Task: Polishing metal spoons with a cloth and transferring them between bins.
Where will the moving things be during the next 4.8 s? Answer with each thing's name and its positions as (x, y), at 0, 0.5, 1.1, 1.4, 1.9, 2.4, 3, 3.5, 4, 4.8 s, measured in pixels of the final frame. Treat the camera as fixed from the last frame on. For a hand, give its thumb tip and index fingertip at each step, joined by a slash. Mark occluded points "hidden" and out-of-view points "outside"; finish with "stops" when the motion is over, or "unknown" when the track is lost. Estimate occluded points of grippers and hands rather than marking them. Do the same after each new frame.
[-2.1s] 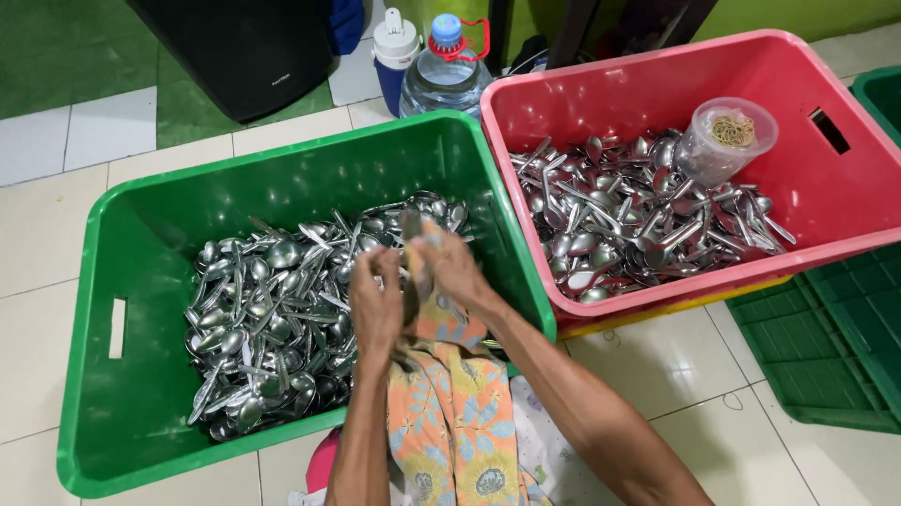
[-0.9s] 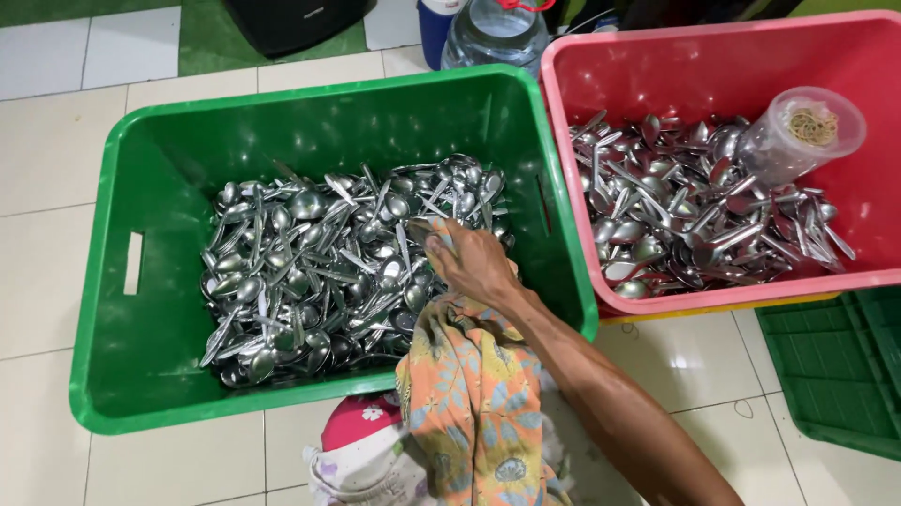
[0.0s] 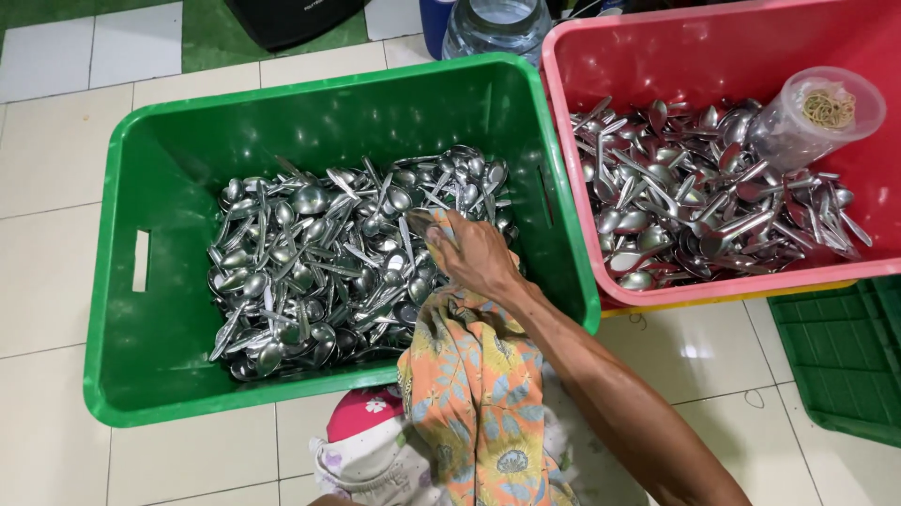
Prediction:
orange floral cloth: (472, 382) (463, 388) (467, 383) (455, 394) (455, 379) (468, 387) (453, 394) (459, 390) (462, 390) (471, 382)
metal spoon: (421, 222) (422, 220) (377, 228) (433, 200) (447, 194) (483, 175) (438, 217) (399, 252) (407, 237) (426, 235)
left hand: (438, 237)/(449, 200) (405, 228)/(419, 223) (356, 240)/(367, 246) (379, 253)/(390, 256) (414, 253)/(424, 259) (440, 266)/(399, 238) (355, 261)/(379, 229) (380, 266)/(403, 278) (396, 261)/(416, 282) (419, 256)/(439, 276)
right hand: (435, 236)/(446, 229) (435, 246)/(445, 239) (431, 225)/(427, 203) (402, 238)/(387, 213) (446, 203)/(438, 210) (440, 199)/(430, 211) (408, 264)/(421, 267) (413, 226)/(417, 230) (468, 201)/(466, 206) (454, 203)/(437, 201)

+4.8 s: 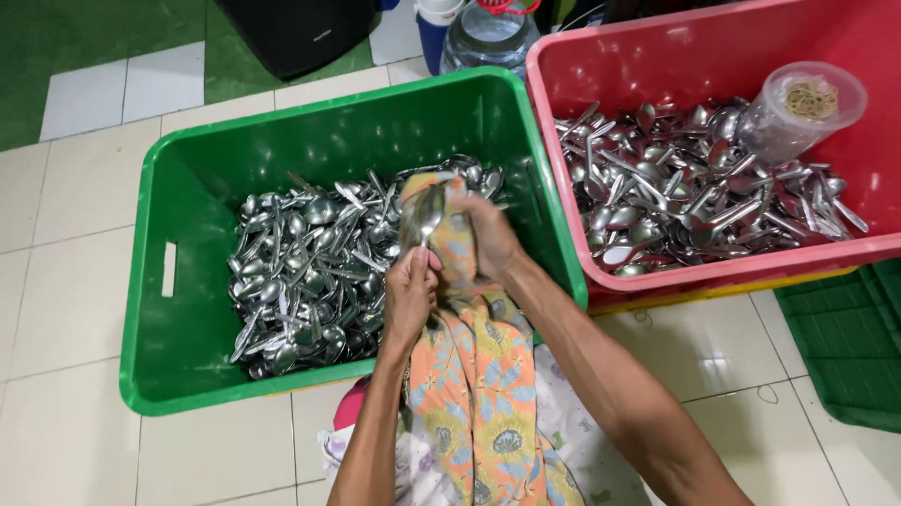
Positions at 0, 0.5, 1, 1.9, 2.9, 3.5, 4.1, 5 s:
orange floral cloth: (472, 368) (469, 379) (467, 370) (464, 390) (467, 384) (468, 385) (465, 385) (472, 380)
metal spoon: (425, 232) (441, 202) (436, 199) hidden (399, 192) (390, 208) (310, 228) (428, 221)
left hand: (419, 252)/(438, 270) (468, 242)/(447, 238) (387, 222)/(415, 238) (339, 242)/(347, 241) (365, 229)/(378, 235) (406, 232)/(428, 217) (312, 236)/(320, 228) (426, 256)/(435, 271)
right hand: (449, 201)/(434, 200) (433, 196)/(434, 212) (433, 195)/(429, 215) (404, 276)/(407, 276) (409, 236)/(419, 249) (413, 239)/(415, 260) (413, 236)/(420, 275) (417, 232)/(423, 239)

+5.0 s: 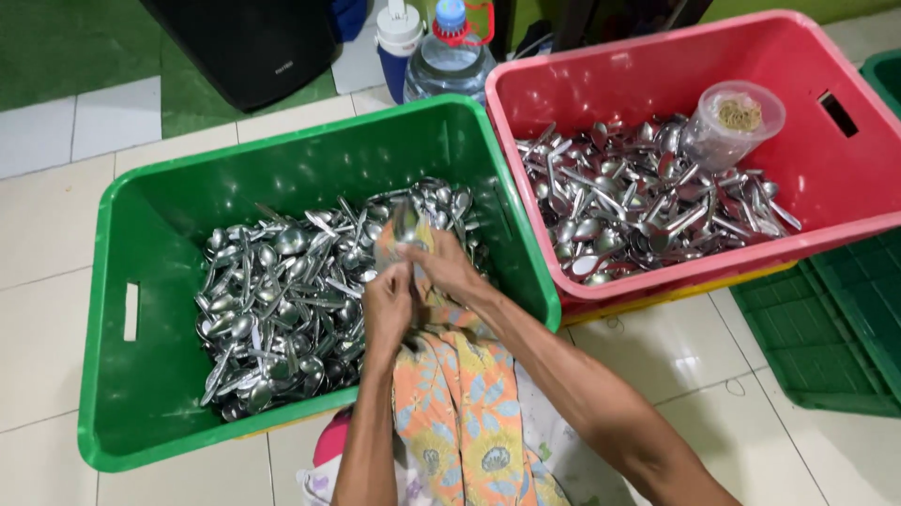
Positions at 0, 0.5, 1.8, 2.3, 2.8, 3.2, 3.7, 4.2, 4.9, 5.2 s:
orange floral cloth: (455, 391) (451, 402) (444, 404) (446, 400) (448, 381) (455, 391) (461, 386) (457, 386) (461, 362) (462, 365)
metal spoon: (405, 236) (380, 262) (677, 186) stops
metal spoon: hidden hidden hidden hidden (399, 258) (389, 253) (408, 253) (399, 250) (432, 237) (432, 243)
left hand: (406, 271)/(415, 285) (359, 249)/(376, 253) (389, 260)/(378, 268) (386, 261)/(379, 263) (381, 257)/(402, 261) (395, 270)/(405, 287) (400, 273)/(413, 287) (392, 269)/(407, 284) (416, 265)/(430, 287) (416, 270)/(430, 290)
right hand: (396, 247)/(402, 254) (381, 277)/(396, 293) (401, 321)/(415, 327) (406, 321)/(416, 327) (422, 229)/(417, 226) (414, 236)/(409, 228) (421, 232)/(412, 223) (407, 242)/(398, 229) (468, 191)/(445, 191) (468, 185)/(453, 186)

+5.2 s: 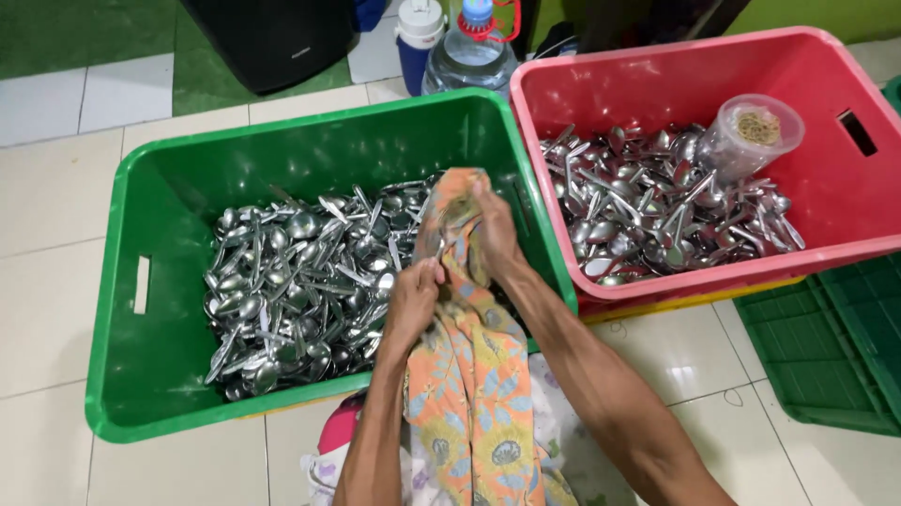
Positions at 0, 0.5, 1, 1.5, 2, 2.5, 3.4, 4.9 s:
orange floral cloth: (469, 363) (467, 365) (462, 372) (466, 375) (453, 395) (454, 390) (464, 402) (464, 387)
metal spoon: (445, 239) (442, 229) (449, 212) (456, 191) (407, 239) (361, 261) hidden (406, 232)
left hand: (428, 265)/(441, 286) (428, 259)/(442, 282) (409, 239)/(400, 252) (442, 253)/(443, 287) (388, 233)/(413, 226) (324, 227)/(363, 240) (374, 238)/(393, 223) (385, 263)/(395, 249)
right hand: (484, 182)/(469, 182) (468, 186)/(449, 195) (450, 207)/(444, 225) (458, 195)/(449, 212) (403, 259)/(411, 278) (390, 284)/(413, 304) (388, 271)/(383, 257) (459, 209)/(436, 228)

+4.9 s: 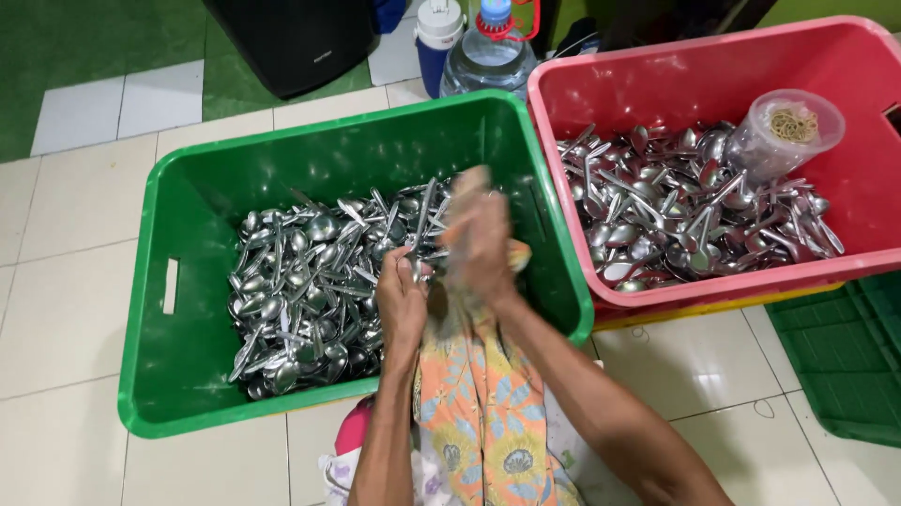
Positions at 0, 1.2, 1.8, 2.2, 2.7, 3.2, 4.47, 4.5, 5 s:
orange floral cloth: (479, 387) (481, 393) (478, 393) (476, 388) (478, 397) (479, 386) (471, 384) (473, 383) (465, 354)
metal spoon: (422, 232) (410, 202) (378, 226) (341, 251) (385, 244) (391, 255) (549, 232) (589, 232) hidden
left hand: (401, 263)/(412, 249) (423, 259)/(417, 235) (390, 242)/(409, 241) (334, 239)/(348, 239) (402, 231)/(433, 217) (367, 227)/(401, 230) (483, 173)/(481, 148) (496, 163)/(489, 132) (369, 261)/(369, 254)
right hand: (473, 209)/(451, 228) (420, 250)/(410, 242) (411, 262)/(415, 279) (436, 236)/(426, 248) (413, 247)/(417, 271) (453, 234)/(437, 227) (452, 223)/(439, 228) (458, 208)/(443, 226) (492, 199)/(510, 193)

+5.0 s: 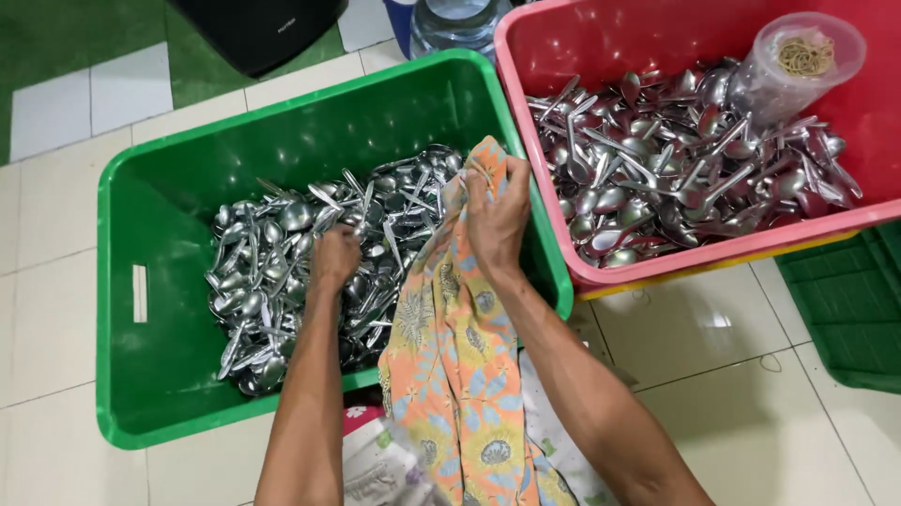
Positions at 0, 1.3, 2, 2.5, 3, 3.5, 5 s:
orange floral cloth: (450, 344) (455, 359) (462, 406) (457, 386) (458, 380) (454, 366) (459, 368)
metal spoon: hidden (353, 224) (342, 204) (366, 232) (419, 251) (420, 182) hidden
left hand: (357, 243)/(357, 235) (336, 217)/(367, 210) (346, 216)/(356, 195) (349, 218)/(367, 200) (421, 263)/(411, 227) (407, 252)/(413, 242) (388, 242)/(408, 243)
right hand: (470, 175)/(490, 166) (440, 200)/(442, 175) (379, 267)/(360, 261) (428, 219)/(416, 217) (427, 221)/(411, 198) (421, 203)/(416, 212) (439, 192)/(421, 196)

